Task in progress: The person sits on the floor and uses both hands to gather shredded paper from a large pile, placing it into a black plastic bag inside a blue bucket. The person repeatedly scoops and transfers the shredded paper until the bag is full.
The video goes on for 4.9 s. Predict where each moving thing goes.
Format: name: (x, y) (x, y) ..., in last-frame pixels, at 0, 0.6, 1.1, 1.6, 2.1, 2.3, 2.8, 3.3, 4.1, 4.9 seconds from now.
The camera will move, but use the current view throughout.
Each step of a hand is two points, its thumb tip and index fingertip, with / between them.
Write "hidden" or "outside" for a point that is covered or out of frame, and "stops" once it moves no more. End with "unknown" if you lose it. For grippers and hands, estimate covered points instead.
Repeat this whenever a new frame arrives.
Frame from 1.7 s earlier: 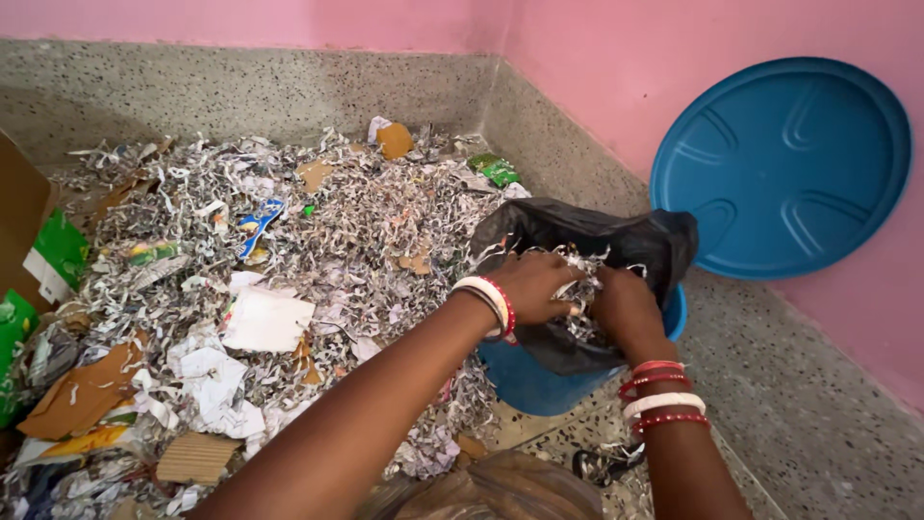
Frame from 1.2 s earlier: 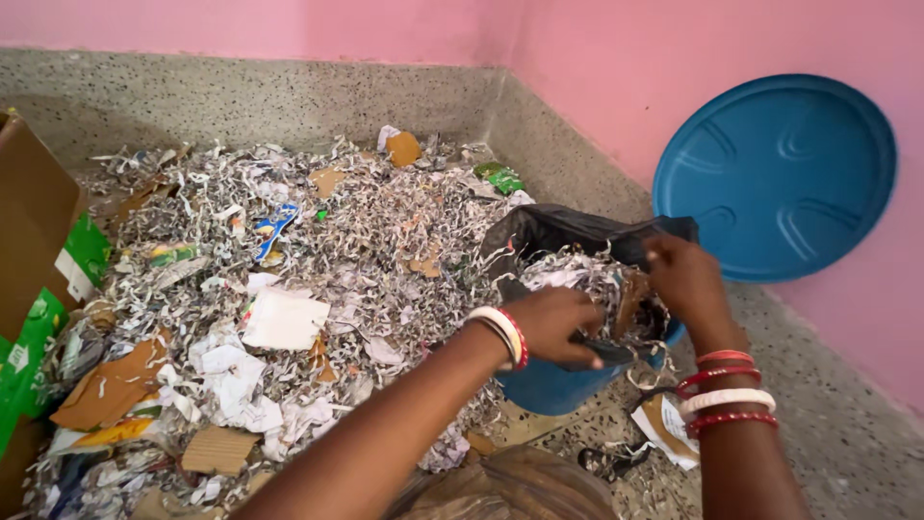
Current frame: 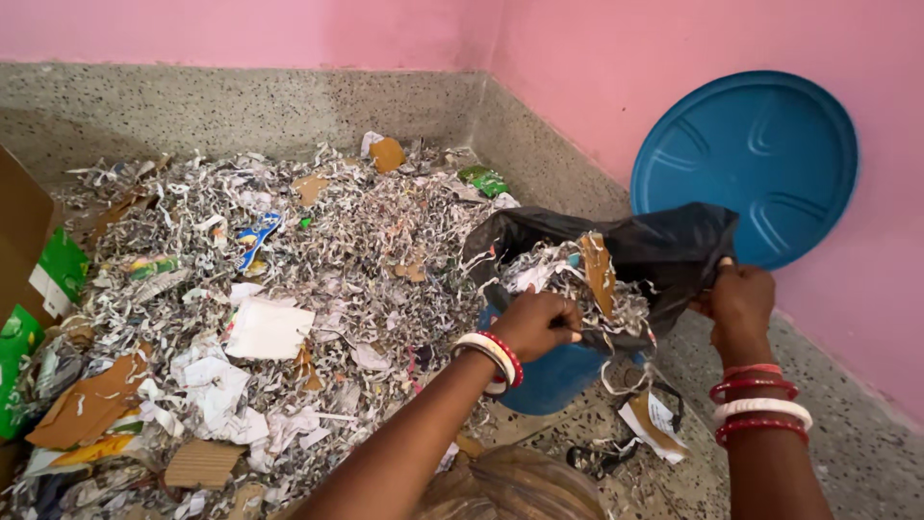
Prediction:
black plastic bag: (614, 267) (600, 291) (594, 302) (590, 299) (582, 301) (589, 297) (597, 279) (610, 292) (604, 288) (595, 284)
left hand: (577, 338)/(572, 332) (604, 398)/(594, 383) (489, 289)/(492, 256) (485, 301)/(482, 262) (476, 304)/(493, 267) (481, 298)/(500, 272) (518, 274)/(514, 261) (505, 264)/(505, 244) (508, 248)/(506, 216) (506, 266)/(484, 259)
right hand: (723, 257)/(706, 270) (692, 295)/(708, 278) (558, 280)/(546, 262) (497, 286)/(490, 261) (585, 242)/(580, 235) (553, 278)/(558, 278) (594, 267)/(595, 262) (645, 286)/(656, 270) (627, 282)/(625, 235) (632, 275)/(676, 271)

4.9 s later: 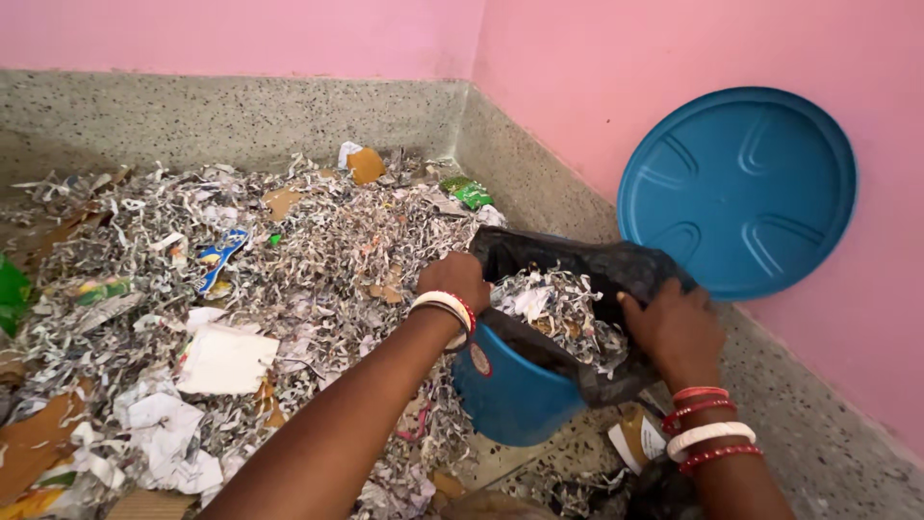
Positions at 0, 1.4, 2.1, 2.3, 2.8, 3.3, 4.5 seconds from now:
black plastic bag: (585, 311) (592, 282) (580, 301) (579, 312) (579, 306) (577, 323) (577, 323)
left hand: (489, 290)/(466, 282) (490, 209)/(480, 215) (481, 224)/(456, 207) (553, 274)/(547, 235) (465, 332)/(465, 303) (324, 383)/(327, 338) outside/(248, 465)
right hand: (623, 298)/(670, 293) (674, 247)/(690, 256) (662, 274)/(691, 262) (598, 290)/(620, 267) (555, 331)/(568, 297) (382, 352)/(386, 316) (344, 494)/(330, 448)

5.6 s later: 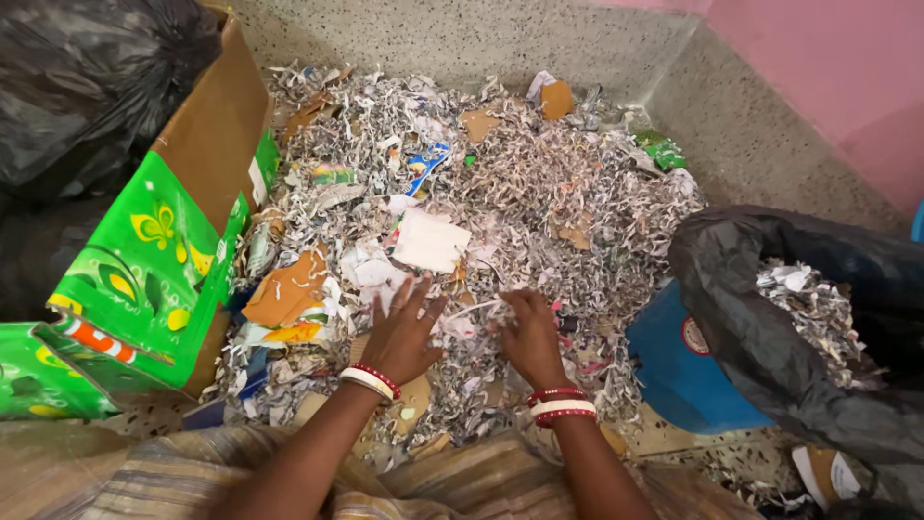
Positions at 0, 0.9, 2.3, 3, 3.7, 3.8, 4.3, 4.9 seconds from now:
black plastic bag: (806, 339) (806, 339) (806, 339) (806, 339) (806, 339) (806, 339) (806, 339) (866, 344)
handful of shredded and crumpled white paper: (462, 321) (450, 328) (504, 304) (673, 235) (890, 265) (882, 275) (774, 302) (747, 272)
left hand: (439, 357)/(441, 301) (402, 350)/(426, 333) (423, 348)/(462, 310) (570, 285)/(633, 240) (896, 245)/outside (898, 257)/outside (781, 290)/(807, 256) (701, 305)/(737, 238)
right hand: (508, 329)/(504, 297) (492, 373)/(474, 346) (570, 337)/(556, 301) (771, 292)/(780, 247) outside outside (813, 339)/(815, 307) (789, 290)/(796, 251)

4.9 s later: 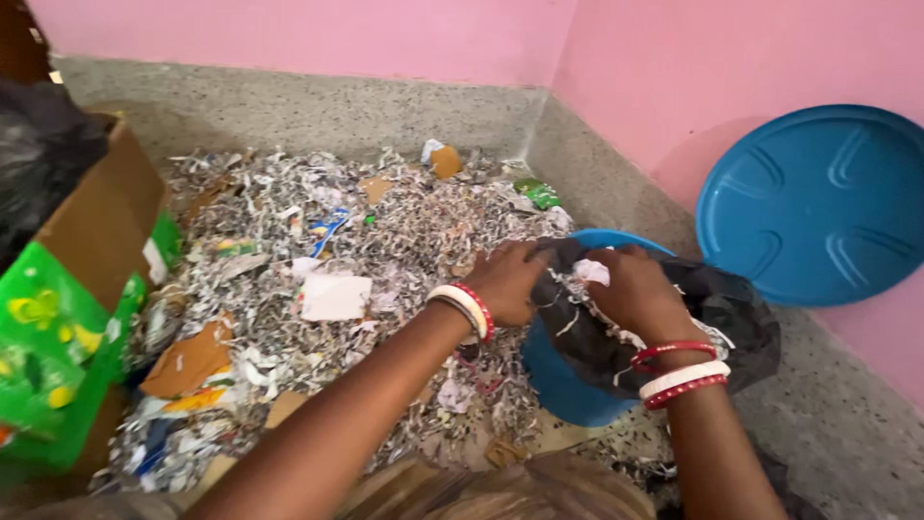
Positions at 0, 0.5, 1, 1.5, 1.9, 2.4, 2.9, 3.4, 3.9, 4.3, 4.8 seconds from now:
black plastic bag: (657, 321) (633, 329) stops
handful of shredded and crumpled white paper: (589, 282) (613, 302) stops
handful of paper shreds with cardboard: hidden hidden hidden (286, 400) (268, 363) (292, 367) (354, 385) (349, 386) (351, 385) (353, 376) (365, 325)
white square paper piece: (335, 298) (335, 298) (335, 298) (335, 298) (335, 298) (335, 306) (398, 328) stops
left hand: (530, 309)/(547, 254) (370, 356)/(378, 290) (291, 448)/(294, 353) (275, 445)/(251, 351) (256, 407)/(223, 325) (283, 394)/(255, 325) (335, 419)/(329, 352) (315, 402)/(313, 362) (298, 402)/(313, 367) (294, 391)/(310, 364) (292, 346)/(310, 315)
right hand: (590, 288)/(592, 259) (433, 332)/(433, 291) (370, 418)/(363, 352) (306, 447)/(299, 369) (281, 392)/(286, 331) (313, 396)/(311, 338) (383, 409)/(381, 362) (381, 405)/(366, 363) (380, 398)/(375, 374) (389, 379)/(388, 366) (407, 334)/(403, 314)

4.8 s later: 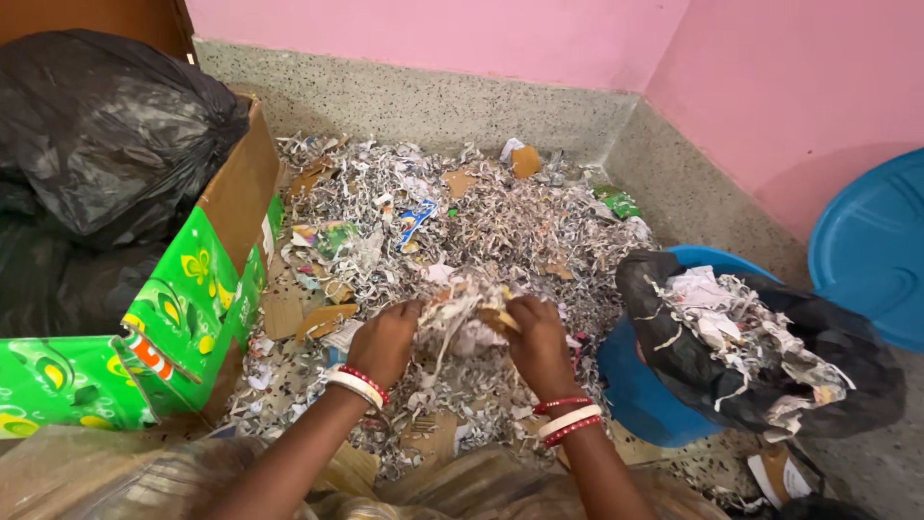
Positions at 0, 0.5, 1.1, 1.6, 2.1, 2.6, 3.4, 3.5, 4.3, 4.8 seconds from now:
black plastic bag: (758, 344) (758, 344) (758, 344) (758, 344) (758, 344) (764, 347) (707, 346) (709, 342) (718, 335) (723, 322)
handful of paper shreds with cardboard: (465, 315) (521, 283) (731, 238) (818, 285) (733, 319) (709, 322) (723, 326) stops
left hand: (398, 327)/(416, 300) (446, 283)/(456, 270) (644, 230)/(653, 219) (748, 262)/(760, 251) (725, 308)/(703, 312) (659, 289)/(655, 285) (671, 269)/(667, 250) (669, 267)/(665, 243) (656, 266)/(636, 249) (639, 273)/(606, 248)
right hand: (508, 328)/(506, 308) (579, 289)/(578, 272) (765, 251)/(781, 233) (842, 283)/(861, 264) (760, 337)/(742, 303) (719, 368)/(704, 362) (767, 305)/(746, 298) (757, 315)/(743, 302) (763, 302)/(779, 264) (727, 288)/(734, 256)

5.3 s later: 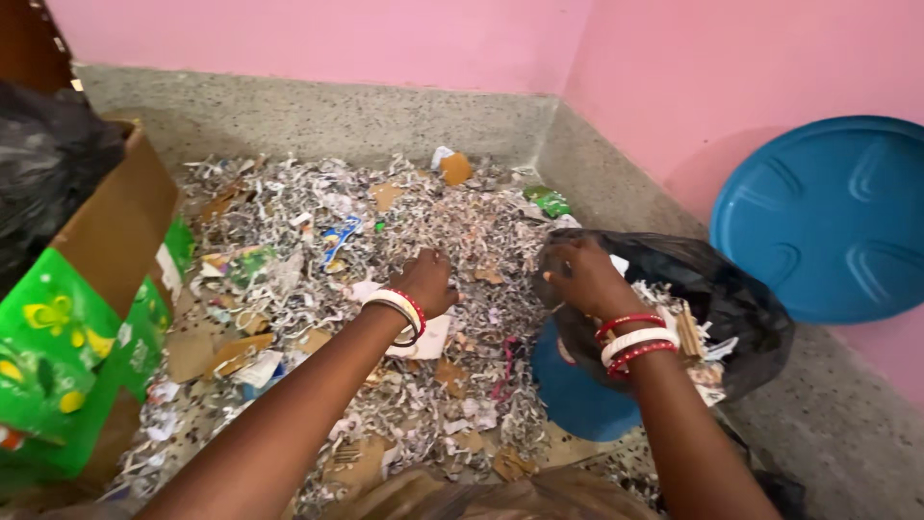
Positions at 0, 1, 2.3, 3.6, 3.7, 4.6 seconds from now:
black plastic bag: (679, 311) (653, 316) stops
handful of grey shredded paper: hidden (450, 346) (420, 363) (442, 281) (454, 269) (685, 280)
white square paper piece: (429, 338) (420, 337) (403, 365) (393, 258) (405, 246) (686, 248)
left hand: (457, 298)/(441, 256) (415, 377)/(426, 313) (381, 378)/(384, 345) (365, 271)/(366, 246) (374, 260)/(377, 234) (631, 248)/(638, 224)
right hand: (552, 279)/(549, 253) (471, 367)/(466, 321) (445, 386)/(437, 337) (488, 285)/(493, 236) (502, 270)/(505, 217) (725, 279)/(744, 230)

